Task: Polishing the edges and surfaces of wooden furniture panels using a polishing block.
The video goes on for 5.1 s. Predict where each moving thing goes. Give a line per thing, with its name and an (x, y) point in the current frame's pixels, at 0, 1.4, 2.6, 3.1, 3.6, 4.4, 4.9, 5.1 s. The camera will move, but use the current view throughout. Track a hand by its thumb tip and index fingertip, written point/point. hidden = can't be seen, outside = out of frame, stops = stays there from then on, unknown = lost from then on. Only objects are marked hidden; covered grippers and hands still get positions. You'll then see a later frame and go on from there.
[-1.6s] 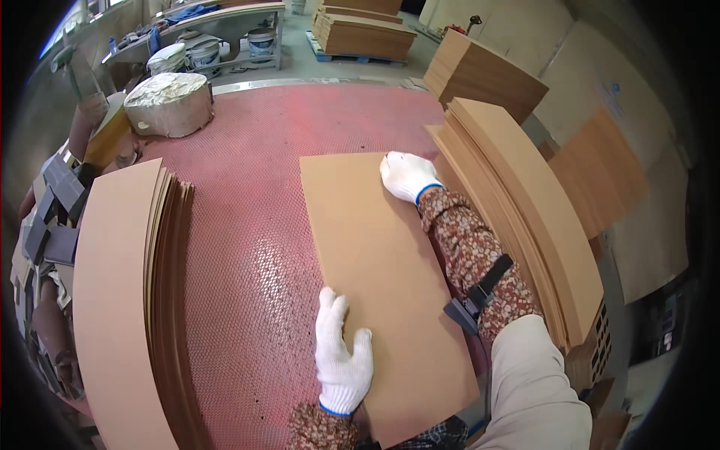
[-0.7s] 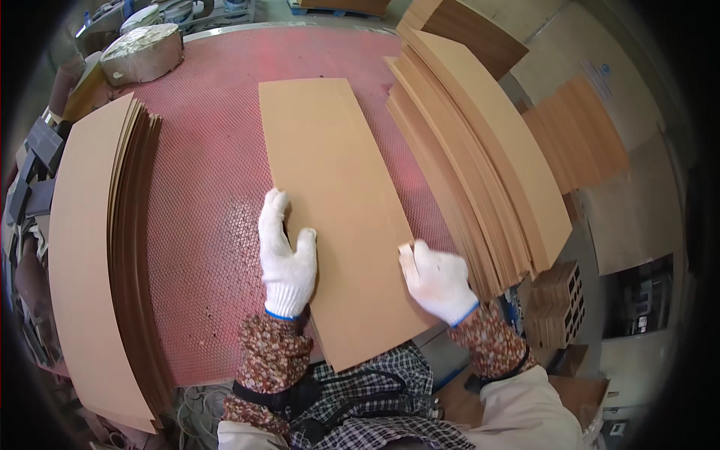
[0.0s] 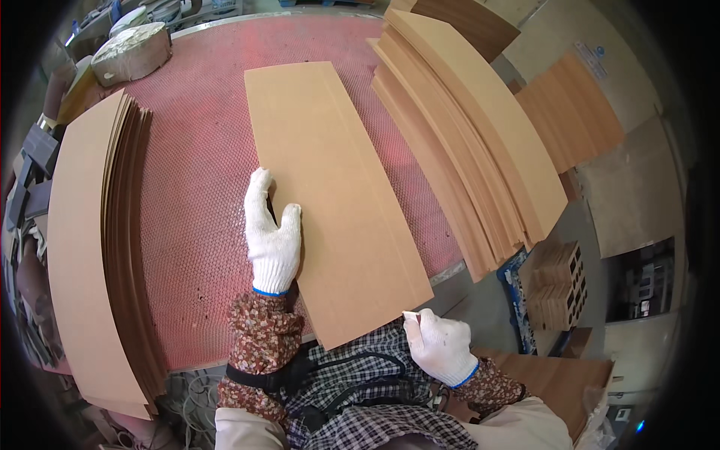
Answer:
small white polishing block: (411, 316) (350, 133) (388, 295) (314, 88) (309, 67) (400, 319) (382, 325) (352, 246)
left hand: (290, 210)/(262, 173) (301, 219)/(278, 181) (299, 215)/(275, 178) (304, 227)/(281, 187) (310, 224)/(287, 186) (301, 212)/(277, 176) (300, 213)/(276, 175) (300, 217)/(278, 181)
right hand: (407, 320)/(421, 328) (344, 139)/(356, 145) (382, 301)/(397, 307) (310, 94)/(320, 98) (304, 70)/(317, 76) (395, 326)/(407, 329) (377, 329)/(395, 339) (350, 254)/(366, 261)

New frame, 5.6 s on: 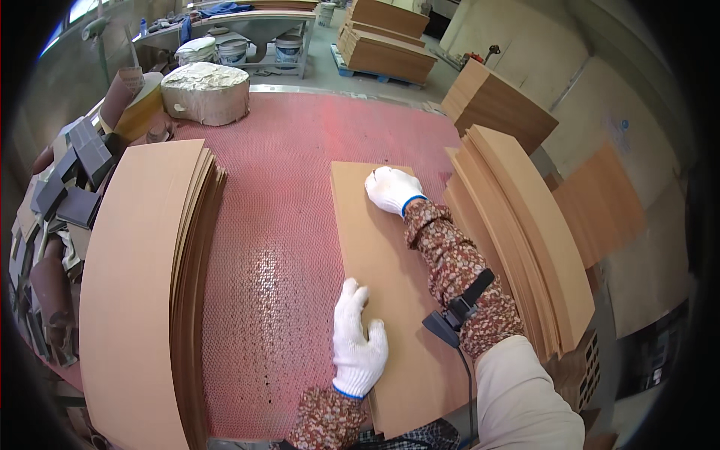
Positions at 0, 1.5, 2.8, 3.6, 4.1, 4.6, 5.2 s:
small white polishing block: (372, 174) (419, 425) hidden (398, 336) (439, 406) (448, 389) (416, 409)
thin wooden panel: (398, 279) (398, 279) (398, 279) (398, 279) (398, 279) (380, 289) (318, 321)
left hand: (371, 325)/(362, 291) (364, 309)/(353, 275) (368, 331)/(363, 297) (363, 310)/(356, 277) (358, 324)/(352, 296) (358, 405)/(333, 375) (264, 443)/(255, 412)
right hand: (368, 179)/(374, 181) (414, 430)/(427, 436) (351, 163)/(356, 163) (394, 343)/(403, 349) (432, 413)/(441, 417) (445, 392)/(453, 393) (421, 408)/(402, 402)

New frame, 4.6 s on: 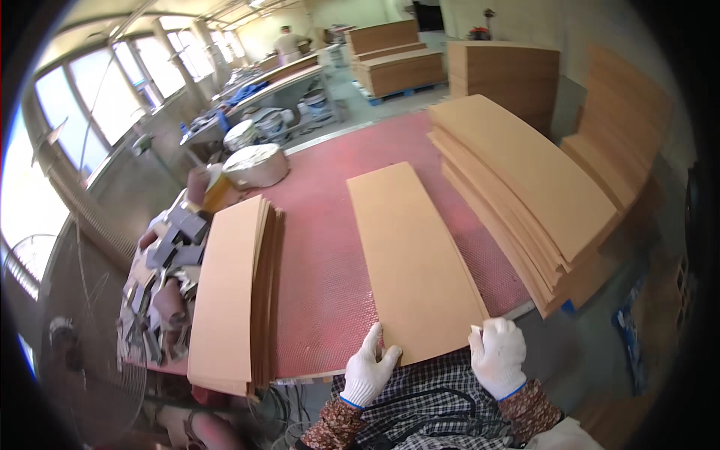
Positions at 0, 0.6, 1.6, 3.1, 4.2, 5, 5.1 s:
small white polishing block: (477, 330) (425, 337) (247, 373) (249, 361) (487, 328) (492, 330) (493, 330)
thin wooden panel: (412, 256) (352, 279) (241, 285) (241, 287) (228, 289) stops
left hand: (395, 349)/(377, 326) (301, 354)/(304, 339) (207, 354)/(199, 344) (209, 329)/(203, 318) (408, 337)/(378, 302) (415, 328)/(392, 299) (415, 327)/(393, 297)
right hand: (473, 333)/(485, 335) (425, 333)/(415, 332) (253, 389)/(259, 381) (254, 374)/(255, 364) (480, 333)/(489, 334) (489, 333)/(501, 341) (489, 333)/(501, 341)

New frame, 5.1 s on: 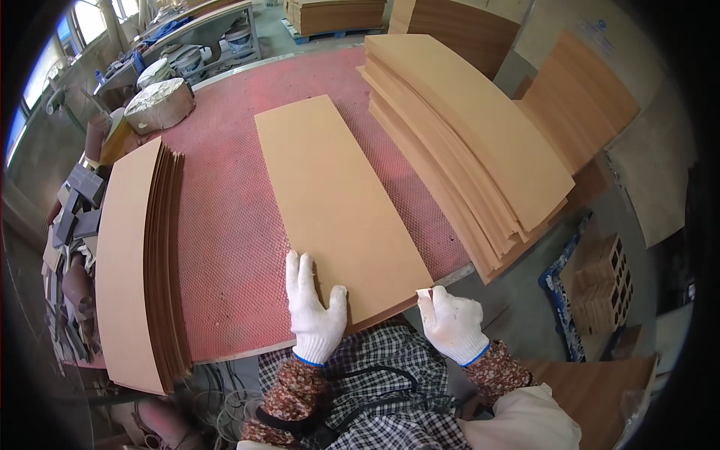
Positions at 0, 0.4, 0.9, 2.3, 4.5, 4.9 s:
small white polishing block: (424, 294) (400, 242) (336, 112) (426, 296) (378, 222) (417, 309)
left hand: (332, 291)/(303, 257) (339, 300)/(315, 266) (351, 310)/(331, 275) (336, 301)/(315, 266) (347, 302)/(323, 267) (345, 300)/(322, 267)
right hand: (420, 297)/(434, 306) (396, 244)/(410, 251) (334, 120)/(343, 120) (422, 299)/(436, 306) (375, 229)/(387, 232) (411, 313)/(424, 320)

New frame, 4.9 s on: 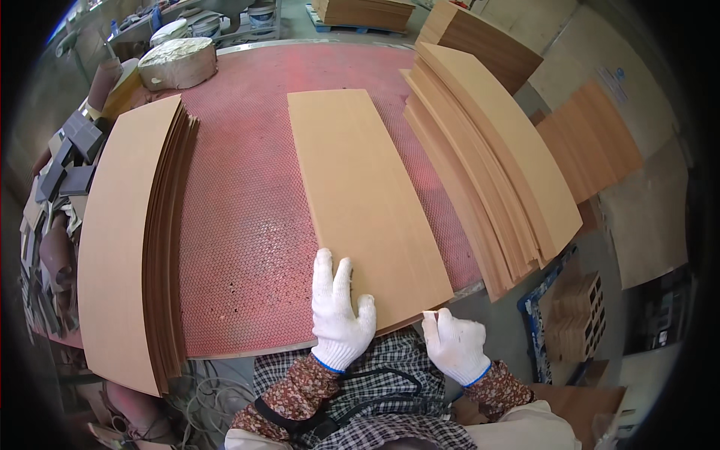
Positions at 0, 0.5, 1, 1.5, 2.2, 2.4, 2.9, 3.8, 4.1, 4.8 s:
small white polishing block: (430, 315) (406, 291) (341, 102) (341, 86) (390, 272) (411, 325) (394, 310) (329, 120) (316, 85) (388, 237)
left hand: (360, 299)/(343, 262) (360, 304)/(343, 266) (372, 313)/(355, 273) (378, 314)/(364, 276) (359, 296)/(343, 261) (356, 304)/(342, 271) (353, 302)/(342, 268) (364, 318)/(339, 276) (359, 296)/(335, 255) (349, 243)/(326, 206)
right hand: (423, 318)/(434, 326) (401, 294)/(414, 300) (341, 109)/(346, 111) (343, 96)/(346, 98) (392, 271)/(399, 270) (406, 327)/(418, 337) (391, 316)/(404, 324) (323, 87)/(329, 91) (316, 93)/(324, 96) (382, 245)/(397, 251)

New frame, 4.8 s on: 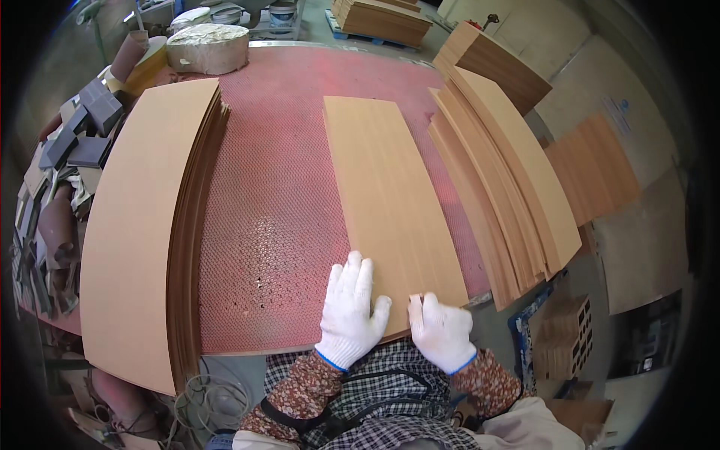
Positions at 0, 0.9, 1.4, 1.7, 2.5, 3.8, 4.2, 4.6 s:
small white polishing block: (416, 299) (390, 285) (357, 117) (362, 144) (384, 260) (428, 351) (401, 365) (269, 386)
thin wooden panel: (389, 205) (389, 205) (389, 205) (389, 205) (389, 205) (361, 243) (328, 254) (165, 259)
left hand: (378, 300)/(365, 261) (369, 319)/(364, 286) (373, 333)/(369, 298) (375, 340)/(371, 303) (366, 336)/(364, 305) (324, 356)/(321, 346) (253, 384)/(260, 368) (141, 381)/(145, 367)
right hand: (408, 307)/(421, 314) (385, 291)/(397, 298) (356, 125)/(362, 127) (351, 100)/(359, 104) (380, 264)/(391, 273) (425, 358)/(423, 353) (403, 363)/(392, 351) (261, 391)/(258, 365)

